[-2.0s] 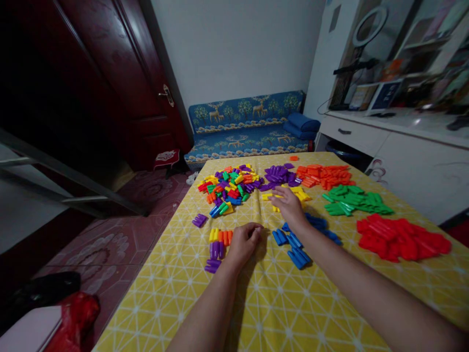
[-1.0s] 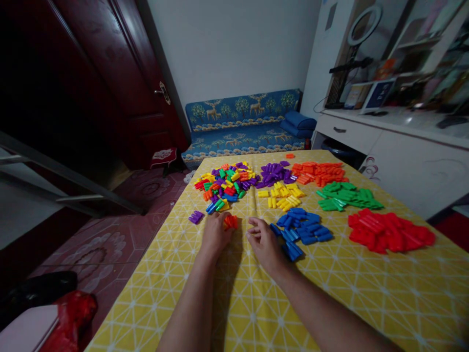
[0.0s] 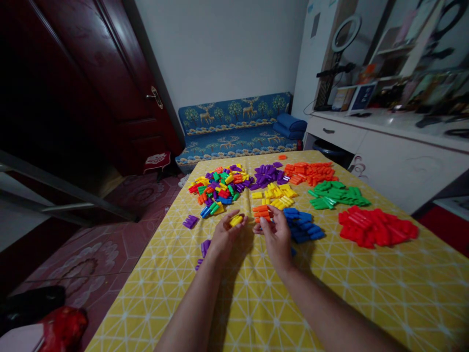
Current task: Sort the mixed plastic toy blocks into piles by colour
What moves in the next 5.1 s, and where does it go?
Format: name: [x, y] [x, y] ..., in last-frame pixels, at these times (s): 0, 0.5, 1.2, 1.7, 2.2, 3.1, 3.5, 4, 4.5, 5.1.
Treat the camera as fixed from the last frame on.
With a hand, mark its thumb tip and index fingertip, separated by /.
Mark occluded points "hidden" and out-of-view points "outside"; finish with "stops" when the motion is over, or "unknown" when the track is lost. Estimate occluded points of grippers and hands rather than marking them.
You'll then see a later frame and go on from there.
orange block: [262, 212] [256, 217] [252, 218] [269, 202] [296, 178] hidden hidden hidden hidden hidden
yellow block: [236, 221] [239, 222] [236, 220] [239, 219] [242, 220] [273, 196] hidden hidden hidden hidden
green block: [213, 208] [213, 208] [213, 208] [213, 208] [213, 208] [213, 208] [213, 208] [214, 206] [241, 215] [252, 221]
blue block: [206, 212] [206, 212] [206, 212] [206, 212] [206, 212] [206, 212] [206, 212] [219, 219] [236, 227] [244, 235]
left hand: [245, 224]/[238, 212] [236, 212]/[244, 224] [245, 217]/[246, 228] [247, 220]/[246, 220] [249, 220]/[249, 229] [250, 221]/[256, 226] [246, 223]/[250, 222] [218, 218]/[219, 202] [237, 211]/[244, 207] [251, 220]/[255, 214]
right hand: [262, 217]/[266, 208] [258, 218]/[258, 212] [256, 219]/[256, 216] [272, 203]/[274, 196] [296, 178]/[300, 171] [272, 201]/[272, 194] [248, 229]/[246, 212] [242, 243]/[235, 229] [247, 229]/[252, 212] [253, 224]/[251, 216]

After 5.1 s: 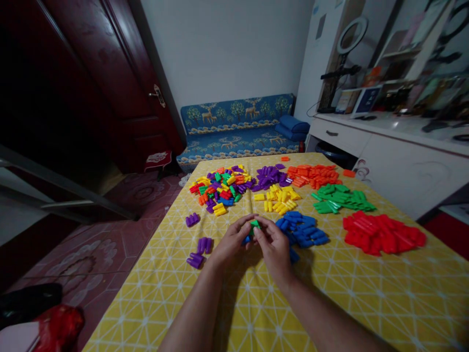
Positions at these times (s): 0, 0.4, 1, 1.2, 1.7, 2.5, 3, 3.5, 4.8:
green block: [255, 224] [272, 213] hidden hidden hidden hidden hidden hidden hidden
blue block: [247, 239] [239, 226] [244, 221] [248, 223] [271, 232] hidden hidden hidden hidden
purple block: [193, 220] [193, 220] [193, 220] [193, 220] [193, 220] [232, 223] [255, 231] [275, 217] hidden
purple block: [205, 245] [205, 245] [205, 245] [205, 245] [205, 245] [205, 245] [205, 245] [232, 244] [243, 222]
left hand: [254, 223]/[258, 216] [242, 217]/[240, 208] [244, 215]/[250, 216] [248, 219]/[254, 232] [251, 220]/[259, 232] [230, 225]/[239, 220] [252, 230]/[254, 223] [245, 255]/[240, 237] [246, 225]/[239, 209]
right hand: [256, 227]/[254, 219] [275, 215]/[278, 210] [326, 193]/[349, 189] [280, 208]/[279, 201] [271, 219]/[266, 217] [253, 234]/[245, 232] [256, 232]/[248, 217] [270, 216]/[271, 214] [244, 226]/[242, 211]

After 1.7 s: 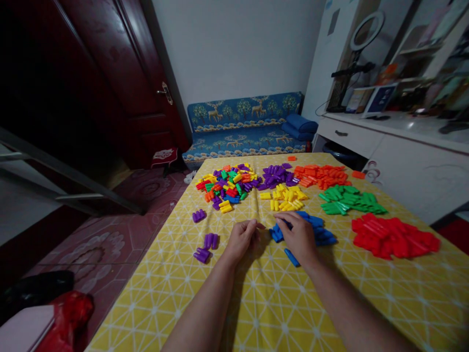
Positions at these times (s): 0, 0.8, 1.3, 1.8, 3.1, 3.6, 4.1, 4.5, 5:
purple block: [199, 215] [239, 220] [263, 228] [283, 216] hidden hidden hidden hidden hidden
purple block: [211, 241] [211, 241] [211, 241] [240, 240] [251, 219] [261, 205] hidden hidden hidden
yellow block: [226, 206] [226, 206] [226, 206] [226, 206] [226, 206] [226, 206] [226, 206] [235, 207] [258, 221]
left hand: [258, 218]/[265, 230] [237, 222]/[245, 217] [259, 228]/[261, 221] [251, 252]/[246, 235] [253, 222]/[246, 206] [251, 219]/[251, 212] [244, 218]/[249, 215] [243, 218]/[243, 211] [249, 217]/[252, 228]
right hand: [278, 218]/[272, 216] [260, 232]/[251, 230] [262, 230]/[255, 215] [277, 215]/[278, 212] [251, 224]/[249, 209] [262, 212]/[259, 199] [258, 216]/[261, 200] [256, 232]/[252, 217] [262, 216]/[258, 214]

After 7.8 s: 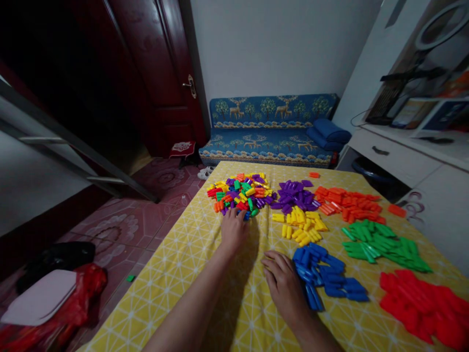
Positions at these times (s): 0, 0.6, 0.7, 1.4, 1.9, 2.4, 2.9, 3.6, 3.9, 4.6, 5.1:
blue block: [246, 215] [252, 233] [260, 241] [301, 257] hidden hidden hidden hidden hidden hidden hidden
blue block: hidden [244, 231] [251, 234] [250, 231] [272, 245] hidden hidden hidden hidden hidden hidden
yellow block: hidden hidden hidden hidden [242, 202] [242, 202] [242, 202] [242, 202] [257, 217] [281, 254] [325, 233]
red block: [243, 206] [243, 206] [243, 206] [243, 206] [243, 206] [243, 206] [243, 206] [243, 206] [248, 218] [265, 255] [263, 245]
orange block: hidden [218, 208] [218, 208] [218, 208] [218, 208] [218, 208] [216, 208] [218, 233] stops
left hand: [245, 225]/[246, 213] [247, 226]/[250, 225] [247, 226]/[249, 227] [249, 229]/[248, 222] [268, 248]/[272, 237] [254, 232]/[257, 228] [244, 216]/[240, 197] [243, 236]/[248, 229] [266, 234]/[265, 216] [281, 259]/[275, 245] [267, 243]/[269, 237]
right hand: [268, 269]/[259, 263] [271, 264]/[273, 246] [270, 262]/[278, 241] [300, 258]/[302, 246] [300, 258]/[298, 242] [296, 261]/[286, 251] [286, 265]/[280, 256] [281, 262]/[280, 251] [281, 262]/[280, 252] [283, 261]/[283, 246] [324, 235]/[327, 231]

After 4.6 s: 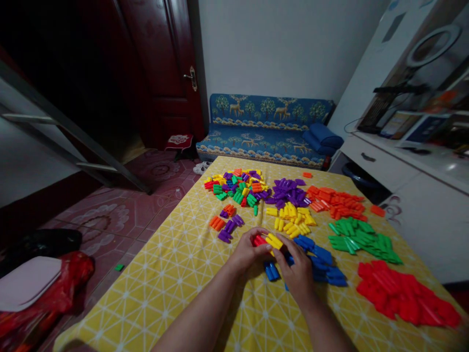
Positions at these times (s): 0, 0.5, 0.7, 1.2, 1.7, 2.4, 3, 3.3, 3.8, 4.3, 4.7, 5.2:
yellow block: [274, 241] [314, 224] [307, 217] hidden hidden hidden hidden hidden hidden hidden hidden hidden
red block: [259, 241] [258, 232] [257, 232] [263, 232] [308, 231] [356, 269] hidden hidden hidden hidden hidden hidden
purple block: [237, 221] [237, 221] [237, 221] [237, 221] [237, 221] [237, 221] [238, 221] [250, 225] [265, 244] [293, 202] hidden hidden
left hand: [274, 245]/[268, 234] [261, 232]/[263, 227] [262, 230]/[260, 223] [266, 232]/[264, 230] [262, 229]/[264, 240] [253, 227]/[258, 233] [244, 227]/[246, 221] [250, 226]/[253, 223] [262, 238]/[265, 232] [257, 229]/[261, 234] stops
right hand: [275, 248]/[276, 235] [313, 227]/[317, 223] [313, 221]/[312, 216] [269, 235]/[268, 227] [308, 234]/[310, 225] [360, 266]/[357, 263] [270, 245]/[261, 241] [262, 247]/[259, 232] [263, 247]/[261, 236] [289, 196]/[291, 194] [299, 213]/[299, 211] [280, 214]/[279, 207]

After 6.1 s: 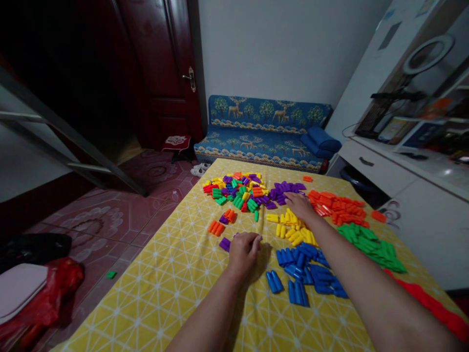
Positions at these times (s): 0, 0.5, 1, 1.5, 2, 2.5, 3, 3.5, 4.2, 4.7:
purple block: hidden hidden hidden hidden [264, 201] [261, 202] [258, 205] [254, 232] hidden hidden
yellow block: hidden hidden hidden hidden hidden hidden hidden [249, 230] [245, 224] [259, 231]
left hand: [260, 237]/[263, 246] [260, 237]/[263, 244] [259, 237]/[262, 245] [260, 237]/[263, 244] [260, 237]/[262, 245] [260, 237]/[263, 245] [259, 237]/[263, 244] [250, 229]/[251, 222] [244, 227]/[245, 218] [253, 232]/[256, 222]
right hand: [287, 199]/[282, 194] [302, 210]/[295, 208] [309, 213]/[300, 210] [277, 212]/[267, 208] [271, 206]/[263, 199] [264, 210]/[258, 205] [262, 207]/[257, 206] [258, 231]/[254, 232] [253, 212]/[252, 210] [259, 237]/[258, 222]

